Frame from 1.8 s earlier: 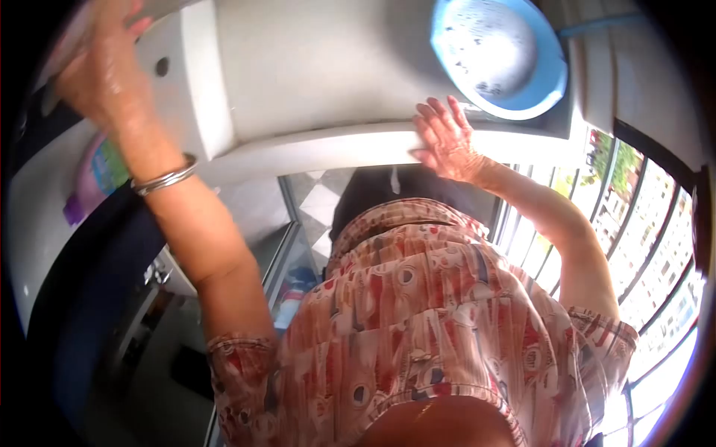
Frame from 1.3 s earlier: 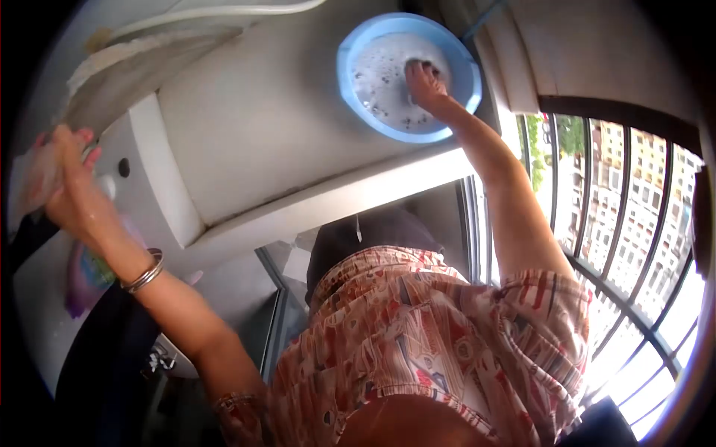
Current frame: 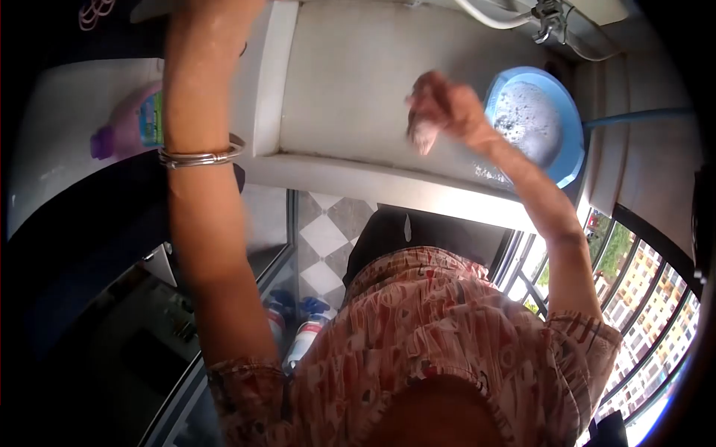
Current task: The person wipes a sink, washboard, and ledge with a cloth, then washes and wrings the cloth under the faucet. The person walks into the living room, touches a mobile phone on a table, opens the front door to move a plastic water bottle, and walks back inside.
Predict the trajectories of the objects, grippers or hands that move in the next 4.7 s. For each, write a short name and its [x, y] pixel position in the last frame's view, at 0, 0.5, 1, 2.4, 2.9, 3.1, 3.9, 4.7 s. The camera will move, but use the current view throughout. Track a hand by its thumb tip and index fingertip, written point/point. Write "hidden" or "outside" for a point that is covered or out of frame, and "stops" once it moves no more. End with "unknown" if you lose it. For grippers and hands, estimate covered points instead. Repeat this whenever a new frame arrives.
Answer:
pink patterned cloth: [423, 125] [280, 8] [258, 45] [226, 31] [289, 37] [453, 20] outside [505, 105]
round metal drain stopper: [243, 49] [243, 49] [243, 49] hidden [285, 40] [418, 20] outside [436, 63]
right hand: [424, 78]/[423, 76] [285, 7]/[291, 1] [268, 62]/[261, 59] [225, 34]/[215, 27] [301, 52]/[286, 39] [435, 45]/[431, 23] outside [497, 117]/[480, 106]

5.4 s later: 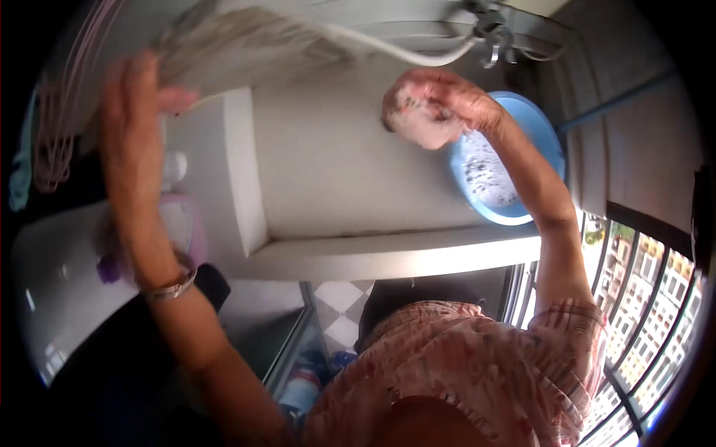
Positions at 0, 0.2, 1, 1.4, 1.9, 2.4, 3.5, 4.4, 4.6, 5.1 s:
ridged stone washboard: [241, 47] [241, 58] [245, 47] [249, 50] [240, 43] [251, 45] [244, 57] [253, 97] [257, 114] [267, 156]
pink patterned cloth: [423, 117] [283, 175] [216, 173] [216, 173] [216, 173] [216, 173] [216, 173] [214, 184] [222, 231] [251, 282]
round metal drain stopper: [392, 122] [392, 122] [392, 122] [392, 122] [352, 181] [393, 55] [394, 30] stops
left hand: [147, 58]/[155, 65] [144, 46]/[154, 59] [148, 47]/[148, 53] [149, 44]/[153, 51] [147, 47]/[149, 50] [146, 45]/[151, 50] [149, 37]/[156, 46] [160, 52]/[158, 61] [164, 67]/[162, 69] [171, 140]/[177, 115]
right hand: [410, 86]/[397, 92] [288, 173]/[268, 166] [387, 122]/[388, 111] [392, 114]/[388, 112] [361, 190]/[351, 173] [400, 54]/[408, 50] [262, 165]/[246, 160] [213, 187]/[209, 174] [226, 241]/[220, 227] [263, 285]/[255, 284]

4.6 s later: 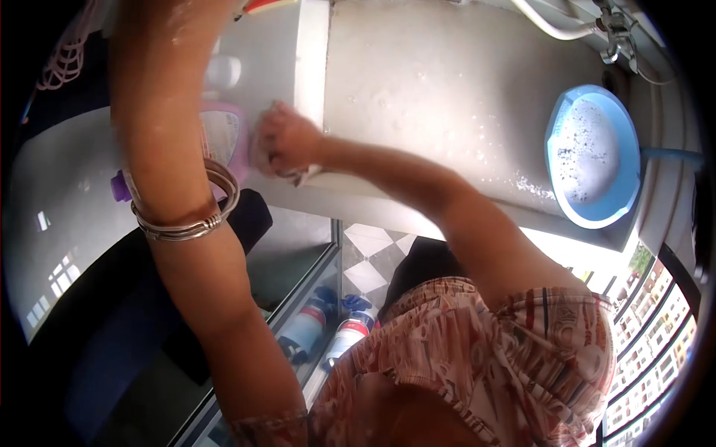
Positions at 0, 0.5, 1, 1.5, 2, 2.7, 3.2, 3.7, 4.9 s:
ridged stone washboard: [369, 7] [358, 48] [349, 87] [360, 98] [374, 98] [375, 97] [379, 94] [378, 80] [378, 80]
pink patterned cloth: [271, 151] [293, 213] [471, 248] [359, 211] [523, 240] [612, 255] [608, 249] [625, 245] [655, 179]
right hand: [274, 163]/[270, 146] [307, 220]/[298, 217] [497, 258]/[489, 249] [365, 228]/[358, 194] [529, 264]/[536, 240] [612, 262]/[621, 247] [603, 262]/[616, 247] [621, 261]/[634, 249] [655, 187]/[663, 176]

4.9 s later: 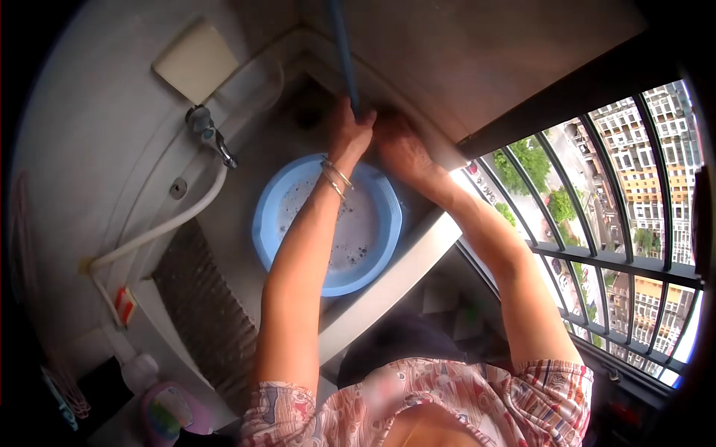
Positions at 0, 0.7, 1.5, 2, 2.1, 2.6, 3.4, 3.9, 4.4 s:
pink patterned cloth: [386, 125] [403, 143] [423, 164] [349, 55] [359, 65] [409, 114] [375, 83] [456, 177] [458, 220]
thin blue pole: [343, 56] [285, 60] [320, 51] [328, 69] [328, 69] [328, 69] hidden hidden hidden
left hand: [365, 108]/[346, 90] [315, 115]/[304, 101] [337, 90]/[325, 80] [295, 215]/[291, 201] [285, 248]/[282, 236] [273, 324]/[271, 314] [287, 339]/[281, 330] stops
right hand: [383, 136]/[375, 120] [314, 79]/[312, 74] [428, 171]/[422, 156] [344, 65]/[340, 56] [324, 57]/[325, 51] [405, 116]/[409, 112] [377, 97]/[372, 95] [468, 182]/[458, 166] [469, 224]/[458, 210]

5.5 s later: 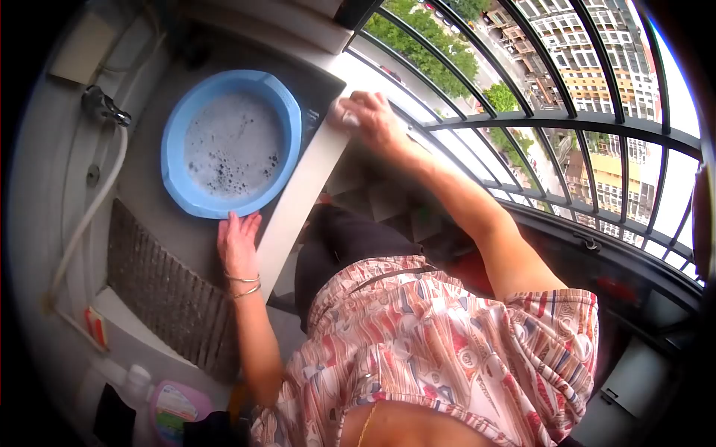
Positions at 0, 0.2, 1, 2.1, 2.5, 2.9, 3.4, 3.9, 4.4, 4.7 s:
pink patterned cloth: [346, 114] [369, 61] [297, 195] [290, 218] [328, 144] [263, 293] [225, 340] [163, 287] [167, 337] [182, 339]
blue plastic basin: [230, 144] [233, 135] [226, 111] stops
left hand: [230, 209]/[234, 203] [244, 188]/[245, 181] [242, 185]/[243, 181] [202, 287]/[197, 276] [200, 316]/[195, 304] [210, 349]/[202, 340] [210, 352]/[199, 352] [210, 331]/[197, 333] [208, 342]/[191, 349] [209, 344]/[191, 349]
right hand: [361, 119]/[343, 101] [377, 69]/[366, 50] [313, 200]/[294, 188] [314, 210]/[294, 217] [346, 151]/[328, 142] [276, 279]/[271, 303] [235, 336]/[219, 339] [151, 287]/[149, 279] [155, 330]/[153, 326] [179, 340]/[173, 342]

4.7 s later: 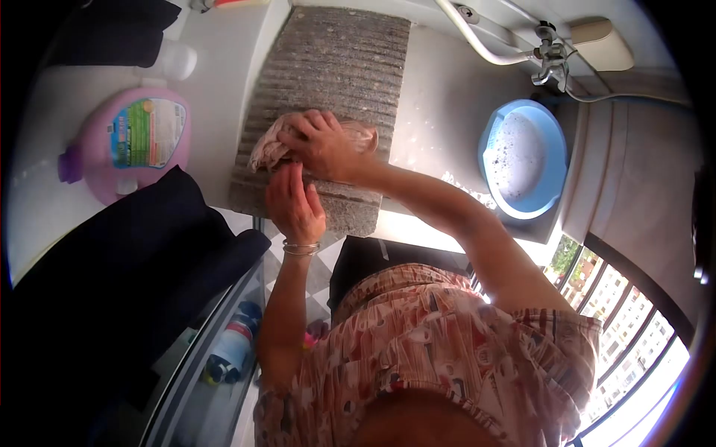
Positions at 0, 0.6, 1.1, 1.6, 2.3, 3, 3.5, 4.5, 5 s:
pink patterned cloth: [302, 141] [322, 104] [340, 96] [283, 56] [275, 86] [365, 143] [351, 54] [378, 153] [485, 168]
left hand: [311, 182]/[298, 160] [311, 183]/[300, 161] [312, 180]/[301, 160] [310, 176]/[300, 156] [310, 181]/[292, 160] [324, 181]/[316, 163] [319, 176]/[311, 159] [332, 184]/[323, 163] [328, 179]/[322, 162]
right hand: [297, 135]/[291, 125] [297, 64]/[288, 75] [328, 119]/[319, 92] [271, 50]/[288, 28] [270, 95]/[267, 83] [356, 130]/[360, 116] [344, 35]/[349, 32] [377, 123]/[379, 115] [490, 136]/[479, 138]

